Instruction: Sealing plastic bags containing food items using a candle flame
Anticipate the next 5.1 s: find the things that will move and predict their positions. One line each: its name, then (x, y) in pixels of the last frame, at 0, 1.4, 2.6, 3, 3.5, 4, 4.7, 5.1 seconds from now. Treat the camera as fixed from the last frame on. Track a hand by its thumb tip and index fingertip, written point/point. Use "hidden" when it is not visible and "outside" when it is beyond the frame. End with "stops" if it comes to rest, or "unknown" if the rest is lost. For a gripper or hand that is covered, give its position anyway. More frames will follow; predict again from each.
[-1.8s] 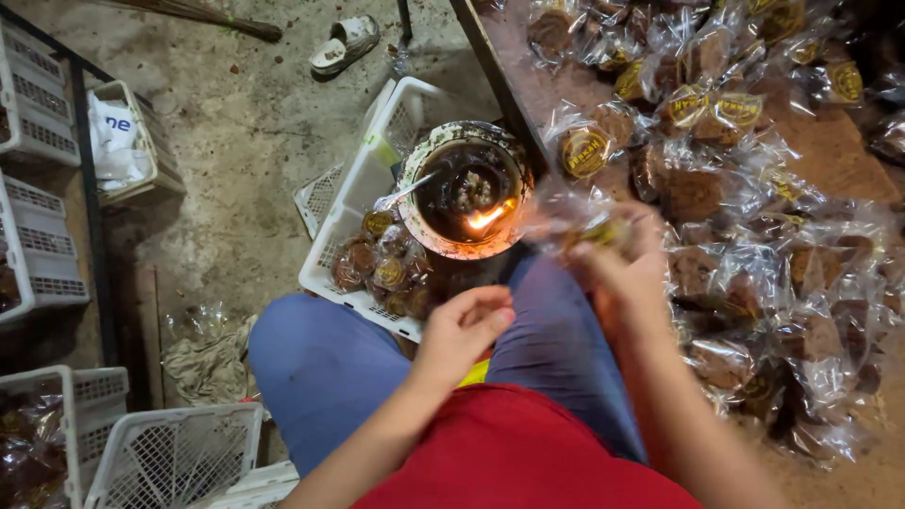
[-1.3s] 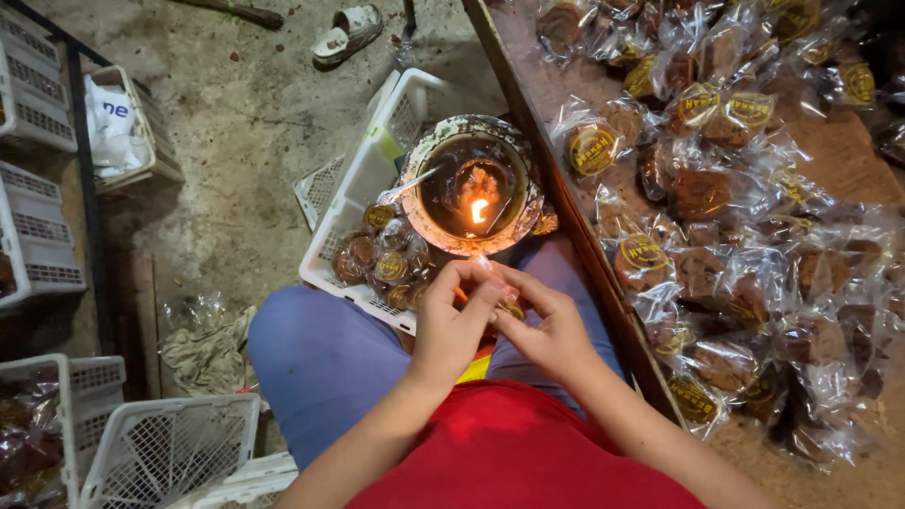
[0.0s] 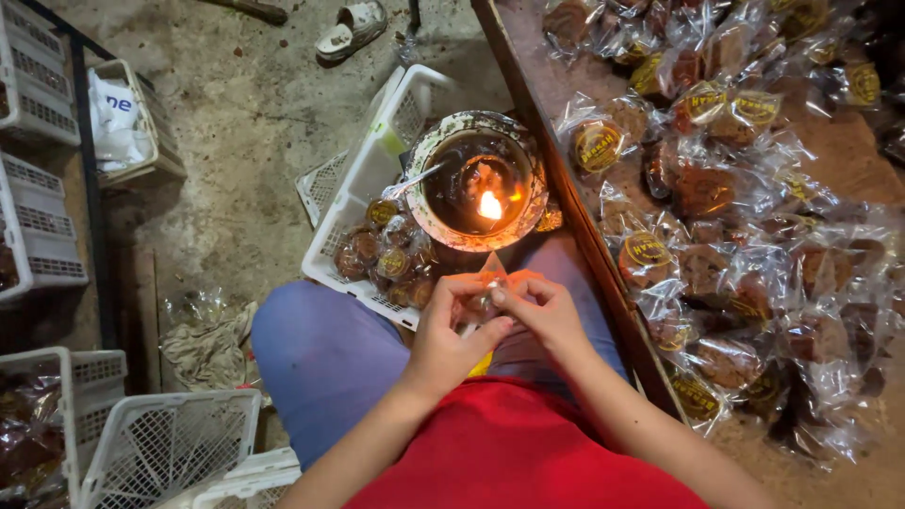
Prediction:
bagged brown cake with yellow label: (645, 257) (496, 309) (396, 267) hidden hidden hidden hidden hidden
bagged brown cake with yellow label: (619, 216) (619, 216) (619, 216) (628, 224) (479, 344) (470, 350) (496, 267) (455, 299)
left hand: (520, 328)/(492, 292) (500, 297)/(502, 318) (413, 292)/(382, 267) (377, 287)/(340, 263) (508, 362)/(498, 302) (461, 313)/(463, 309) (465, 305)/(459, 294) (473, 310)/(447, 281)
right hand: (490, 293)/(505, 306) (490, 323)/(497, 292) (604, 262)/(599, 233) (626, 240)/(633, 232) (526, 304)/(505, 308) (489, 314)/(497, 317) (489, 235)/(508, 255) (470, 306)/(487, 316)

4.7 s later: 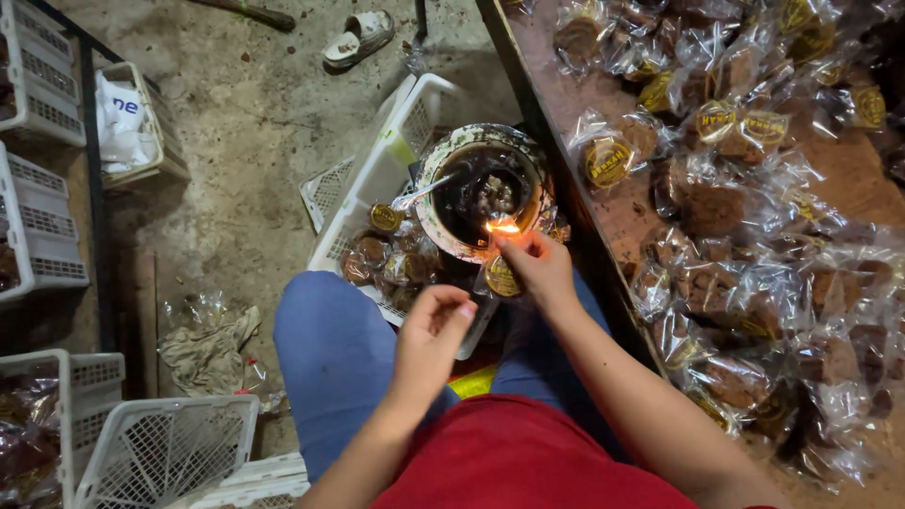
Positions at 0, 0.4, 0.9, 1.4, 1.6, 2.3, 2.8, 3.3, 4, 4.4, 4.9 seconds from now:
bagged brown cake with yellow label: (505, 273) (465, 303) (415, 277) hidden hidden hidden hidden hidden hidden hidden hidden
bagged brown cake with yellow label: (607, 160) (607, 160) (607, 160) (605, 176) (500, 303) (497, 291) (495, 281) (430, 289) hidden hidden hidden
bagged brown cake with yellow label: (711, 208) (711, 208) (711, 208) (711, 208) (711, 208) (711, 208) (711, 208) (711, 201) (526, 318) (507, 301) (499, 293)
left hand: (475, 310)/(469, 298) (482, 315)/(456, 285) (440, 312)/(414, 268) (474, 324)/(477, 300) (521, 334)/(498, 277) (500, 307)/(485, 277) (475, 293)/(494, 278) (433, 339)/(441, 297) (522, 325)/(510, 314) (472, 298)/(475, 301) (510, 336)/(513, 335)
right hand: (497, 240)/(516, 261) (478, 311)/(494, 322) (610, 171)/(619, 142) (597, 184)/(622, 162) (501, 302)/(516, 303) (492, 259)/(501, 265) (503, 264)/(528, 246) (687, 193)/(692, 227) (522, 328)/(518, 286) (502, 278)/(513, 290) (502, 272)/(513, 280)

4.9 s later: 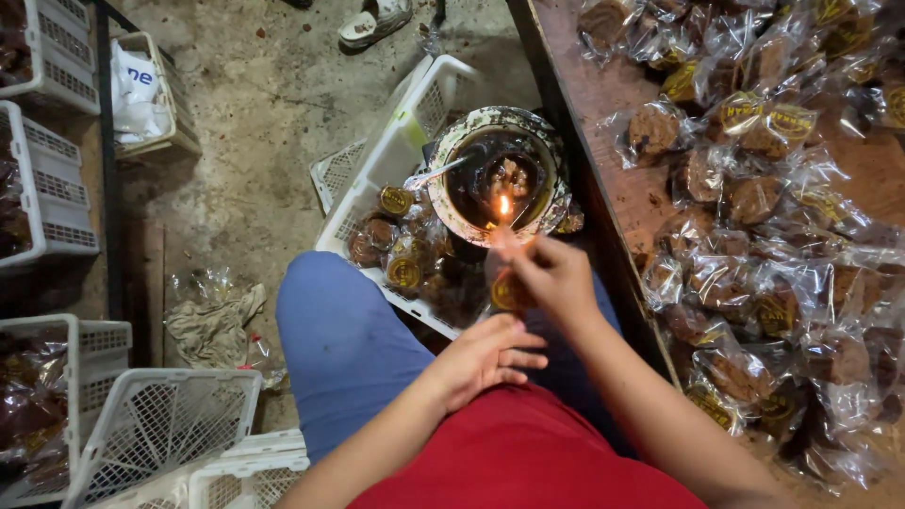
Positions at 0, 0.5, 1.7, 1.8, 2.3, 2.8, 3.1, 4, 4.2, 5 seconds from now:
bagged brown cake with yellow label: (509, 283) (494, 301) hidden hidden hidden hidden hidden hidden hidden hidden
bagged brown cake with yellow label: (703, 175) (703, 175) (533, 320) (527, 320) (497, 316) (516, 265) (484, 294) hidden hidden hidden
bagged brown cake with yellow label: (752, 198) (752, 198) (752, 198) (752, 198) (752, 198) (752, 198) (752, 198) (727, 196) (691, 215) (527, 271)
left hand: (517, 327)/(520, 327) (518, 324)/(493, 281) (544, 329)/(524, 278) (538, 321)/(527, 289) (490, 284)/(500, 301) (508, 322)/(518, 323) (444, 284)/(497, 299) (470, 311)/(450, 261) (490, 326)/(487, 296) (476, 279)/(467, 256)
right hand: (511, 263)/(522, 272) (505, 292)/(513, 314) (546, 294)/(555, 290) (570, 268)/(576, 266) (501, 306)/(496, 291) (514, 236)/(531, 247) (488, 316)/(501, 311) (698, 215)/(721, 184) (691, 210)/(714, 180) (527, 252)/(527, 268)

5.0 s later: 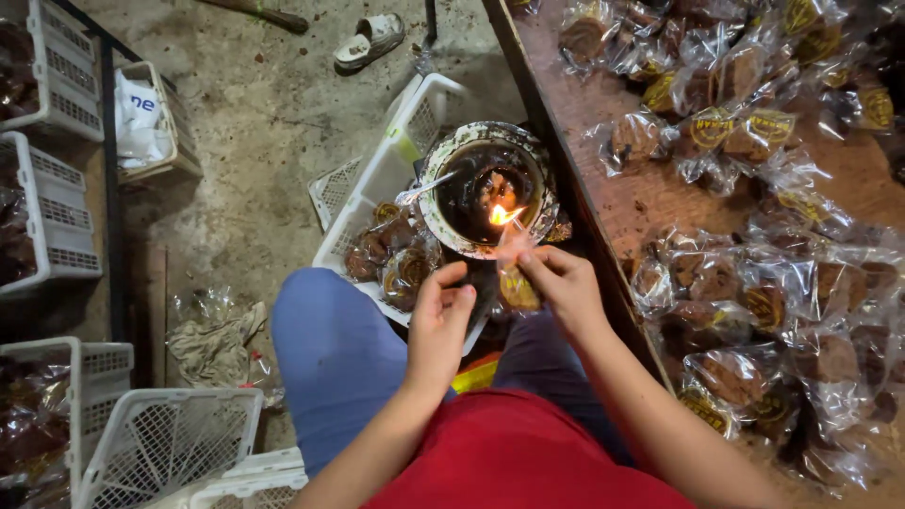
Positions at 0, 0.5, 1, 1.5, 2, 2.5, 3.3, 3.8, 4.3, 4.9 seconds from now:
bagged brown cake with yellow label: (518, 280) (499, 290) (479, 294) hidden hidden hidden hidden hidden hidden hidden
bagged brown cake with yellow label: (711, 274) (711, 274) (711, 274) (711, 274) (711, 274) (732, 236) (525, 339) (502, 304) (493, 293) (450, 288)
left hand: (470, 289)/(461, 266) (494, 290)/(474, 263) (482, 304)/(473, 300) (461, 297)/(449, 266) (464, 304)/(452, 273) (469, 316)/(465, 293) (540, 348)/(532, 338) (440, 268)/(441, 267) (496, 294)/(482, 267) (434, 283)/(434, 262)
right hand: (520, 260)/(520, 277) (491, 264)/(498, 281) (536, 280)/(549, 271) (775, 305)/(793, 291) (677, 299)/(719, 249) (818, 231)/(760, 195) (537, 298)/(543, 292) (505, 300)/(504, 290) (497, 285)/(499, 282) (546, 313)/(544, 303)

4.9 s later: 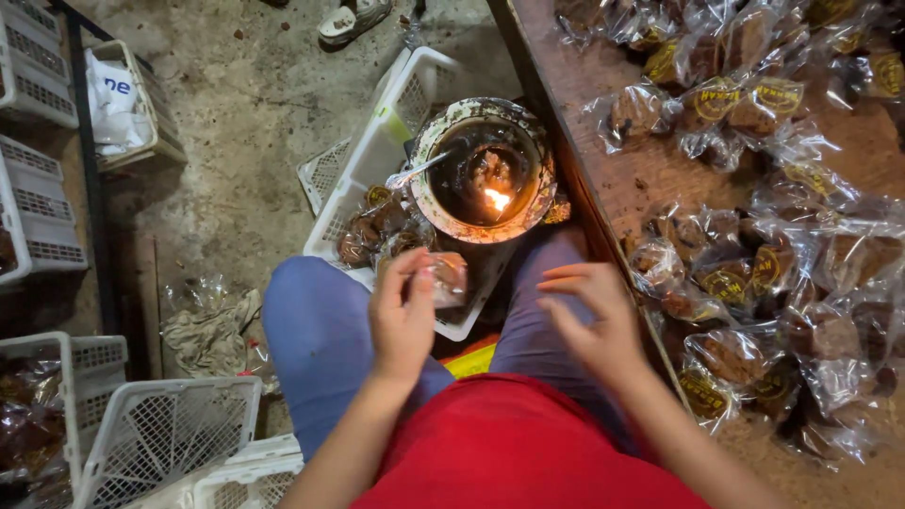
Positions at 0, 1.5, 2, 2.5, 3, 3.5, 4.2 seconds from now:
bagged brown cake with yellow label: (655, 263) (482, 299) (501, 266) (499, 298) hidden hidden hidden
bagged brown cake with yellow label: (679, 232) (679, 232) (679, 232) (679, 232) (679, 218) (501, 316) (499, 338)
left hand: (426, 274)/(426, 252) (471, 273)/(470, 273) (495, 302)/(506, 303) (519, 317)/(488, 266) (471, 305)/(446, 255) (527, 329)/(509, 273) (472, 285)/(466, 280)
right hand: (542, 301)/(540, 291) (501, 296)/(492, 295) (493, 258)/(507, 265) (513, 278)/(527, 304) (648, 230)/(689, 197) (520, 336)/(530, 248) (486, 319)/(486, 305)

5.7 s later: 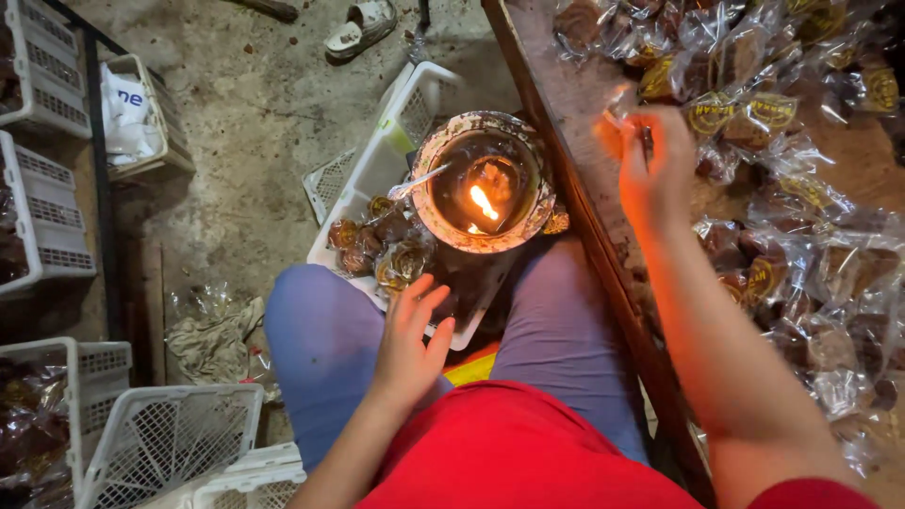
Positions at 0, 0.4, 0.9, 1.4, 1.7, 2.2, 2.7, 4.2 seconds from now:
bagged brown cake with yellow label: (619, 127) (487, 319) (487, 315) (506, 259) (478, 286) (407, 264) hidden hidden
left hand: (451, 323)/(446, 290) (520, 327)/(501, 278) (468, 294)/(478, 299) (481, 300)/(462, 262) (474, 284)/(464, 279) (420, 299)/(395, 267) (445, 300)/(413, 259) (462, 296)/(466, 304)
right hand: (626, 125)/(622, 127) (500, 308)/(505, 276) (475, 325)/(481, 288) (509, 247)/(512, 242) (484, 288)/(485, 298) (660, 229)/(684, 209) (593, 249)/(616, 254) (589, 244)/(610, 248)

